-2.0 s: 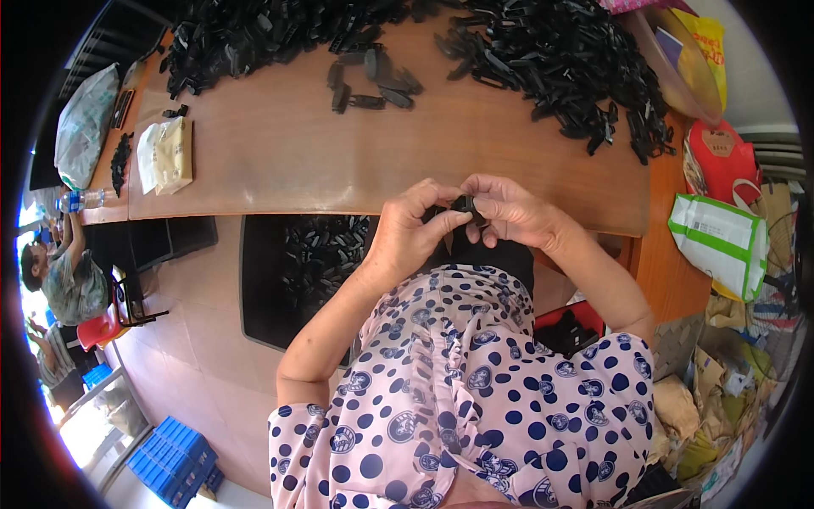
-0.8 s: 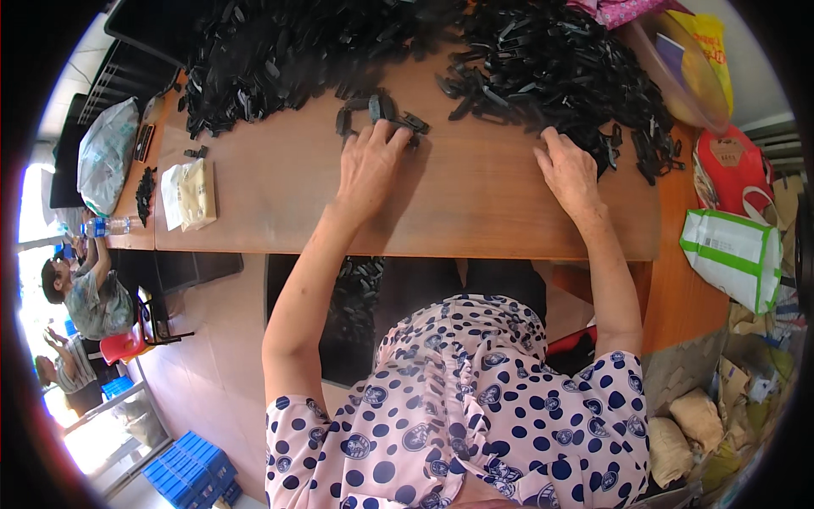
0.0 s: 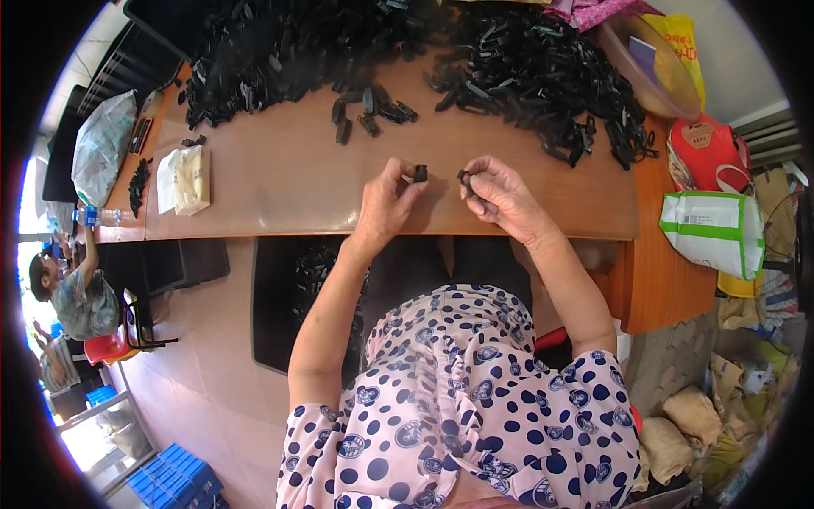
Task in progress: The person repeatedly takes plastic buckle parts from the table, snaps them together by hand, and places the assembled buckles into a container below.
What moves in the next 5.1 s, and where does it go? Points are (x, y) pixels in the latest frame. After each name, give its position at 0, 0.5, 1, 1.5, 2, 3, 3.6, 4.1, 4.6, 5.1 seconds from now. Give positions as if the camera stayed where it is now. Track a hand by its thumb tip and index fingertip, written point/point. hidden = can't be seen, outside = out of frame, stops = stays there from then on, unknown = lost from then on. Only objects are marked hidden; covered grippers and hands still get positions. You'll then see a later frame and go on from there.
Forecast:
black buckle body: (418, 174) (432, 207) (437, 220) (457, 205) hidden hidden hidden hidden hidden hidden
black buckle frame: (467, 182) (454, 208) (457, 227) (465, 227) hidden hidden hidden hidden hidden hidden
black buckle body: (369, 125) (369, 125) (369, 125) (369, 125) (382, 123) (427, 198) (450, 205) (447, 217) (447, 235) (445, 228)
black buckle frame: hidden hidden hidden hidden hidden (490, 167) (475, 196) (464, 216) (464, 239) (455, 247)
left hand: (421, 183)/(409, 175) (433, 215)/(432, 195) (447, 231)/(442, 216) (453, 211)/(456, 203) (371, 138)/(380, 127) (438, 205)/(432, 191) (450, 216)/(453, 189) (444, 228)/(448, 207) (450, 251)/(451, 231) (450, 247)/(457, 233)
right hand: (475, 179)/(469, 174) (456, 201)/(454, 198) (457, 216)/(454, 216) (476, 213)/(438, 232) (555, 165)/(561, 148) (485, 175)/(483, 159) (469, 193)/(473, 186) (466, 210)/(471, 206) (463, 233)/(463, 231) (454, 244)/(426, 243)

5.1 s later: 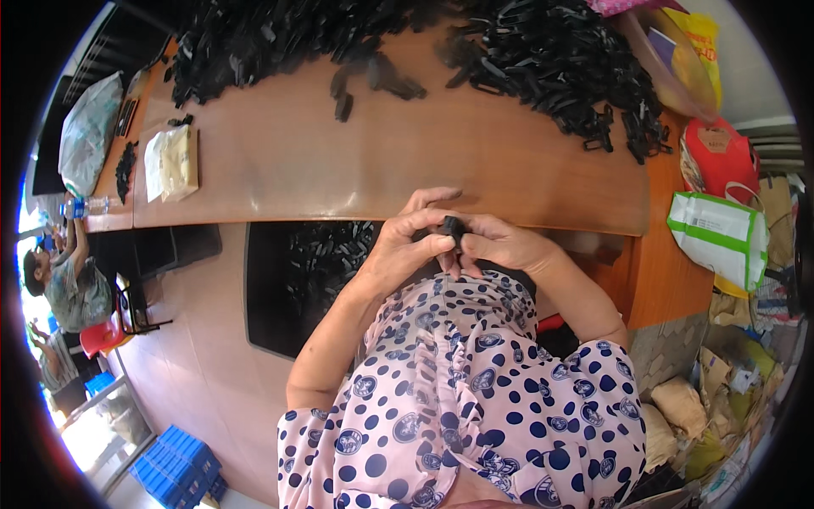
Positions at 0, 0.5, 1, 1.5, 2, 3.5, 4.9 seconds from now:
black buckle body: (343, 107) (343, 107) (373, 137) (407, 173) (436, 192) (460, 179) hidden
black buckle frame: hidden hidden (557, 133) (485, 146) (470, 179) (470, 201) hidden
black buckle body: hidden hidden (387, 90) (387, 90) (387, 90) (387, 90) (433, 160)
left hand: (453, 243)/(460, 226) (324, 250)/(315, 228) (326, 125)/(341, 105) (405, 167)/(402, 153) (434, 202)/(438, 173) (457, 188)/(466, 180) (437, 174)/(424, 174)
right hand: (457, 240)/(425, 235) (568, 172)/(572, 150) (549, 140)/(554, 135) (485, 152)/(488, 133) (466, 180)/(471, 167) (480, 185)/(433, 199) (490, 151)/(483, 125)

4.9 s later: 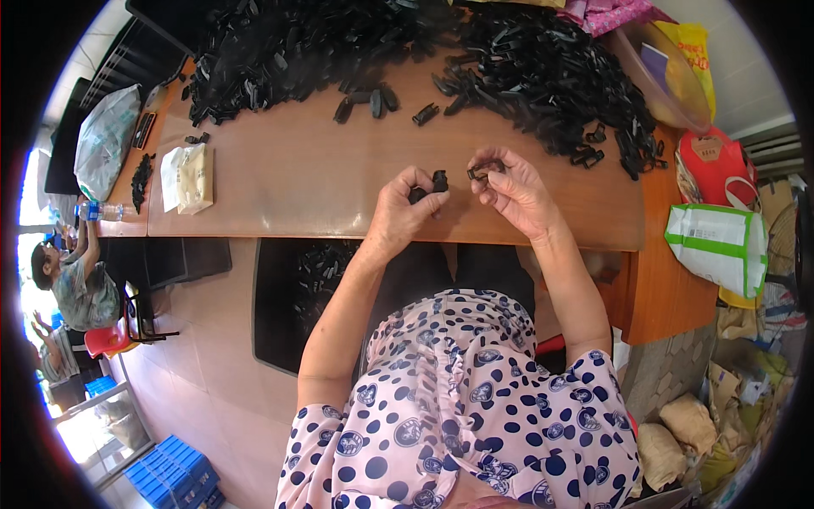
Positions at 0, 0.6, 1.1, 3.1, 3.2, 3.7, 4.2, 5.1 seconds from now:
black buckle body: (439, 182) (460, 205) (463, 224) hidden hidden hidden hidden hidden
black buckle frame: (483, 169) (478, 205) (476, 226) hidden hidden hidden hidden hidden
black buckle body: (425, 115) (425, 115) (425, 115) (424, 163) (424, 173) (427, 181) (431, 184) (370, 243)
black buckle frame: hidden hidden hidden (491, 148) (478, 164) (446, 181) (445, 182) (392, 243)
left hand: (443, 195)/(431, 195) (457, 215)/(446, 208) (457, 234)/(461, 215) (431, 166)/(428, 146) (430, 175)/(428, 155) (438, 190)/(424, 178) (432, 192)/(428, 179) (380, 250)/(389, 237)
right hand: (491, 174)/(485, 150) (481, 201)/(482, 195) (476, 222)/(479, 218) (492, 148)/(494, 143) (481, 164)/(484, 159) (454, 178)/(455, 174) (450, 176)/(452, 177) (399, 249)/(378, 246)

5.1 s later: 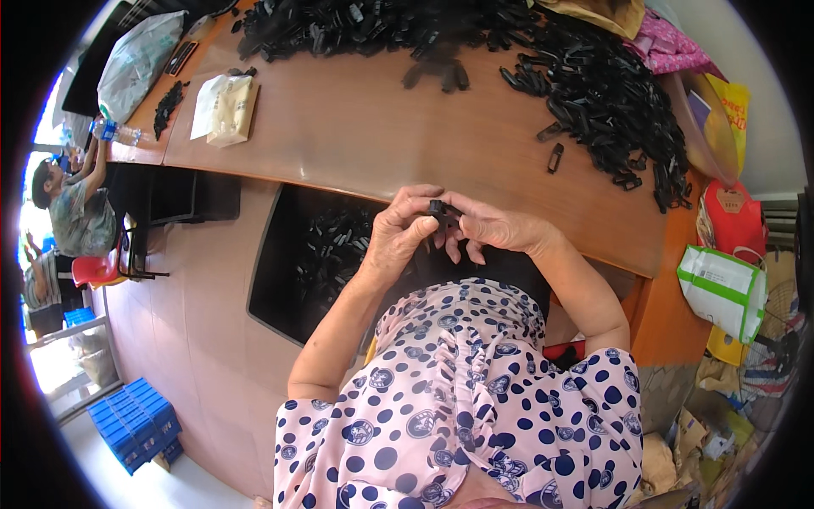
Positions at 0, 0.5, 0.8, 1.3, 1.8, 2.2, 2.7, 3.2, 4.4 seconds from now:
black buckle body: (436, 209) (379, 233) hidden hidden hidden hidden hidden hidden hidden
black buckle frame: (449, 215) (389, 239) hidden hidden hidden hidden hidden hidden hidden
black buckle body: (449, 79) (449, 79) (449, 79) (452, 72) (481, 141) (486, 194) (486, 214) (505, 194) hidden
black buckle frame: (555, 158) (555, 158) (555, 158) (545, 158) (528, 164) (507, 199) (500, 216) (513, 213) hidden
left hand: (436, 220)/(443, 209) (383, 238)/(400, 231) (325, 222)/(320, 199) (430, 82)/(452, 79) (480, 151)/(476, 134) (481, 202)/(486, 184) (480, 219)/(484, 204) (499, 203)/(500, 193) (397, 95)/(400, 83)
right hand: (466, 221)/(429, 216) (391, 238)/(394, 265) (442, 234)/(437, 200) (560, 167)/(549, 152) (542, 161)/(524, 149) (513, 198)/(506, 195) (503, 213)/(505, 212) (523, 192)/(484, 209) (554, 150)/(557, 142)

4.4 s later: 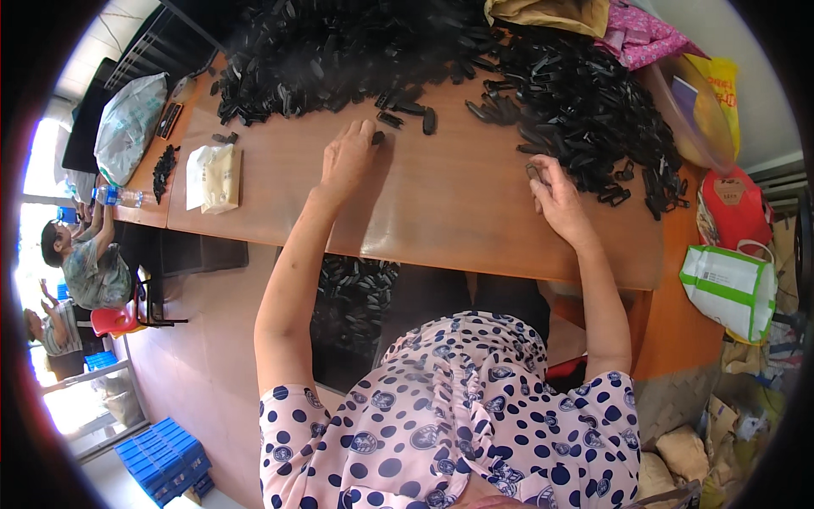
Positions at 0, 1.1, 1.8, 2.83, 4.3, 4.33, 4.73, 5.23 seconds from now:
black buckle body: (376, 137) (466, 244) (483, 232) hidden hidden hidden hidden hidden
black buckle frame: (534, 172) (484, 250) (492, 250) hidden hidden hidden hidden hidden
black buckle body: (430, 121) (430, 121) (430, 121) (432, 108) (484, 228) (484, 229) (483, 238) (477, 254)
black buckle frame: hidden (532, 153) (532, 153) (527, 150) (504, 238) (504, 239) (503, 244) (489, 261)
left hand: (372, 146)/(372, 134) (464, 253)/(459, 237) (485, 242)/(482, 233) (422, 127)/(430, 118) (482, 237)/(480, 222) (482, 239)/(480, 223) (479, 246)/(477, 231) (475, 261)/(473, 245)
right hand: (532, 180)/(534, 170) (490, 244)/(487, 239) (501, 235)/(463, 241) (536, 159)/(539, 156) (505, 234)/(499, 224) (505, 236)/(500, 226) (503, 243)/(502, 236) (495, 253)/(499, 248)

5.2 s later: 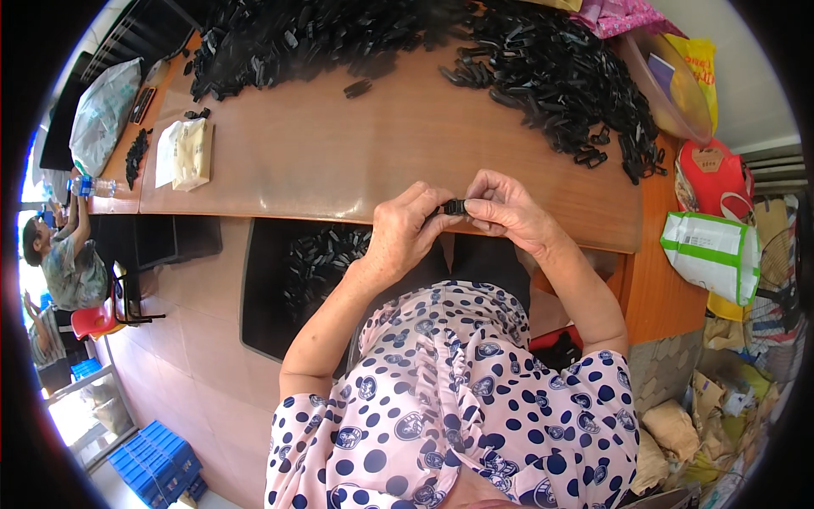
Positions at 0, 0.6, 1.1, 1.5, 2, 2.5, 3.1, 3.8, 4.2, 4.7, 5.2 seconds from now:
black buckle body: (452, 207) (422, 224) (360, 249) hidden hidden hidden hidden hidden hidden hidden hidden
black buckle frame: (466, 207) (431, 237) (370, 254) hidden hidden hidden hidden hidden hidden hidden hidden
black buckle body: (357, 89) (357, 89) (357, 89) (357, 89) (396, 112) (425, 179) (432, 212) (443, 173) (458, 148) (461, 144) hidden
black buckle frame: hidden hidden hidden hidden (454, 106) (446, 180) (446, 211) (453, 184) (464, 159) (475, 154) hidden
left hand: (450, 217)/(447, 200) (432, 235)/(430, 225) (376, 263)/(370, 245) (339, 142)/(332, 129) (395, 117)/(397, 103) (427, 189)/(429, 169) (428, 218)/(431, 198) (448, 177)/(459, 171) (461, 152)/(472, 154) (466, 144)/(475, 140) (386, 88)/(390, 85)
right hand: (470, 206)/(474, 202) (436, 229)/(414, 239) (391, 247)/(390, 238) (445, 82)/(454, 67) (460, 104)/(455, 100) (453, 175)/(449, 171) (446, 206)/(452, 203) (463, 178)/(438, 199) (473, 148)/(447, 160) (473, 160)/(463, 149) (509, 115)/(508, 98)

